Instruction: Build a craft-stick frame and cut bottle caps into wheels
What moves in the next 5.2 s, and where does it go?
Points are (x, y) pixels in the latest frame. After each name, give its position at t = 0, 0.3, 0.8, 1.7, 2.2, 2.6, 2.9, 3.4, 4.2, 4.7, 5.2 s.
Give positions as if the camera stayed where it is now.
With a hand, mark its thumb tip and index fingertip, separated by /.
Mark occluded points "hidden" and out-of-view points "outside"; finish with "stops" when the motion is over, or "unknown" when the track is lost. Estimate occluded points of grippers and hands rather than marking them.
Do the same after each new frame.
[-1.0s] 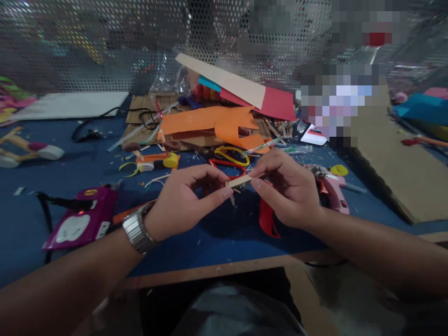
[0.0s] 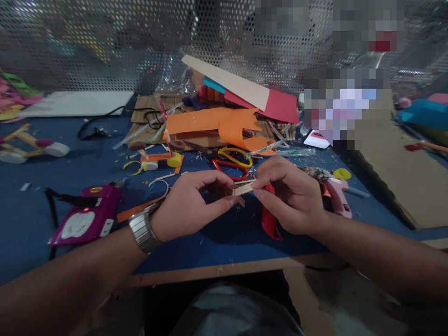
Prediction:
pink hot glue gun: (335, 188) (335, 188) (335, 188) (335, 188) (335, 188) (335, 188) (335, 188) (335, 188) (335, 188) (335, 188) (358, 179)
bundle of long craft sticks: (247, 188) (247, 188) (248, 187) (251, 184) (223, 144) (228, 148) (235, 158) (240, 164) (224, 147) (228, 151) (226, 150)
short craft-stick piece: (240, 200) (240, 200) (241, 198) (241, 198) (228, 170) (232, 176) (235, 183) (238, 190) (228, 171) stops
left hand: (241, 198)/(236, 193) (240, 198)/(236, 192) (240, 197)/(235, 193) (238, 194)/(234, 190) (226, 163)/(215, 162) (230, 167)/(221, 165) (235, 176)/(225, 172) (239, 182)/(228, 179) (224, 164)/(216, 162) (228, 169)/(219, 166) (226, 165)/(217, 165)
right hand: (255, 192)/(255, 191) (257, 192)/(256, 192) (257, 192)/(256, 192) (256, 191)/(256, 177) (255, 186)/(256, 158) (249, 189)/(244, 186) (243, 194)/(240, 183) (238, 203)/(235, 186) (242, 173)/(239, 165) (323, 177)/(345, 183) (340, 187)/(368, 181)

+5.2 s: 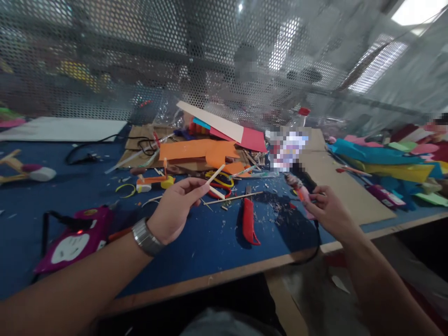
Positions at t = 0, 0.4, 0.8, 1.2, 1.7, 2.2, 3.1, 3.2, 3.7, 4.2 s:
pink hot glue gun: (302, 192) (302, 171) (253, 165) (253, 180) (249, 186) (247, 187) (243, 191) stops
bundle of long craft sticks: (216, 175) (215, 176) (231, 195) (229, 205) (225, 203) (224, 202) (224, 203) (223, 204) (225, 206) (224, 202)
short craft-stick piece: (217, 192) (216, 193) (224, 205) (226, 209) hidden hidden hidden hidden hidden hidden
left hand: (216, 185)/(208, 186) (214, 184)/(208, 187) (223, 198)/(219, 198) (227, 198)/(218, 201) (226, 195)/(218, 194) (229, 201)/(220, 195) (227, 201)/(219, 196) (227, 204)/(219, 197) (227, 202)/(219, 196) (228, 199)/(221, 198)
right hand: (298, 200)/(315, 195) (292, 178)/(291, 177) (242, 177)/(247, 173) (233, 210)/(234, 194) (230, 214)/(228, 206) (229, 216)/(227, 204) (229, 216)/(226, 206) (228, 216)/(227, 206) stops

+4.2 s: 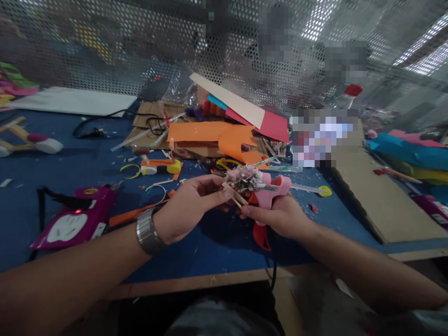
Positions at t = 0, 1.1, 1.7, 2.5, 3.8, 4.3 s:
pink hot glue gun: (262, 188) (276, 172) (276, 173) (271, 177) (263, 185) (273, 181)
bundle of long craft sticks: (236, 197) (245, 183) (245, 185) (240, 190) (243, 197) (250, 200)
short craft-stick piece: hidden (219, 183) (214, 189) hidden (228, 206) (226, 212)
left hand: (242, 194)/(233, 192) (225, 179)/(223, 181) (220, 181)/(223, 175) (235, 196)/(233, 194) (256, 209)/(242, 216) (247, 210)/(240, 224)
right hand: (238, 210)/(237, 204) (254, 184)/(258, 180) (255, 181)/(257, 181) (246, 194)/(249, 187) (238, 210)/(253, 209) (250, 197)/(250, 190)

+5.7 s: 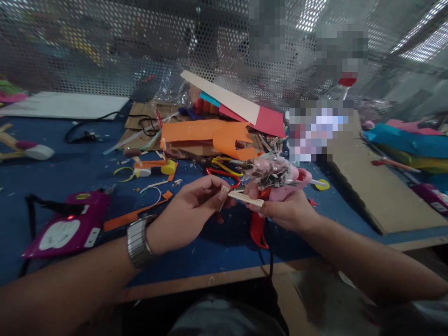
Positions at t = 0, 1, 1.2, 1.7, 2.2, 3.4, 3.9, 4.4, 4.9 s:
pink hot glue gun: (281, 180) (287, 182) (288, 183) (291, 185) (290, 187) (288, 186) (281, 180) (271, 177) (273, 180)
bundle of long craft sticks: (246, 199) (250, 202) (251, 204) (253, 208) (254, 211) (253, 209) (245, 195) (243, 197) (245, 203)
short craft-stick piece: (225, 190) (230, 194) (232, 195) (232, 199) (233, 202) (232, 201) (225, 191) (228, 195) (213, 173)
left hand: (239, 192)/(231, 202) (236, 202)/(237, 191) (236, 204)/(236, 194) (242, 210)/(237, 200) (242, 212)/(239, 202) (240, 211)/(239, 202) (231, 197)/(229, 190) (231, 199)/(231, 193) (225, 176)/(215, 168)
right hand: (248, 207)/(252, 199) (256, 214)/(256, 204) (256, 213)/(258, 207) (259, 218)/(261, 211) (260, 219)/(263, 212) (260, 218)/(259, 211) (251, 208)/(249, 193) (247, 195)/(247, 192) (246, 206)/(253, 197)

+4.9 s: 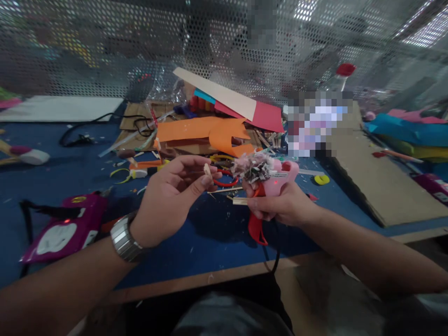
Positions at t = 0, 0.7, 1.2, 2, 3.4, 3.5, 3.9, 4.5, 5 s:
left hand: (220, 175)/(210, 167) (220, 179)/(209, 172) (221, 181)/(210, 173) (218, 183)/(212, 174) (218, 184)/(213, 175) stops
right hand: (242, 204)/(250, 195) (240, 215)/(252, 203) (238, 216)/(253, 203) (239, 214)/(252, 204) (240, 213)/(254, 203) (241, 213)/(254, 202) (240, 212)/(251, 203) (240, 209)/(237, 197) (241, 210)/(244, 200)

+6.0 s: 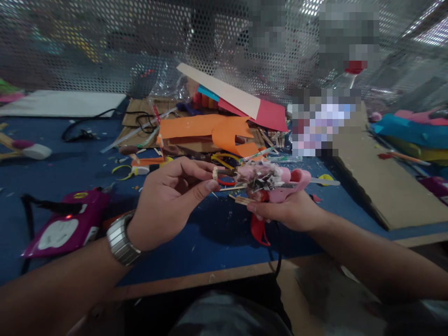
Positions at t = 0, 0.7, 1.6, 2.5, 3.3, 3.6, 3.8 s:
pink hot glue gun: (275, 182) (275, 181) (275, 181) (273, 181) (283, 173) (288, 173) (288, 174)
bundle of long craft sticks: (244, 201) (245, 200) (245, 200) (244, 201) (248, 191) stops
short craft-stick piece: (216, 174) (216, 172) (215, 172) (215, 173) (226, 184) (232, 188) (234, 191)
left hand: (227, 180)/(207, 185) (222, 176)/(202, 185) (224, 178)/(213, 172) (226, 179)/(205, 167) (233, 191)/(224, 182) (235, 196)/(226, 190) (236, 197)/(229, 193)
right hand: (245, 209)/(244, 196) (245, 209)/(247, 194) (244, 209)/(254, 204) (244, 209)/(249, 202) (246, 206)/(256, 191) (253, 194)/(261, 191) (252, 194)/(258, 191)

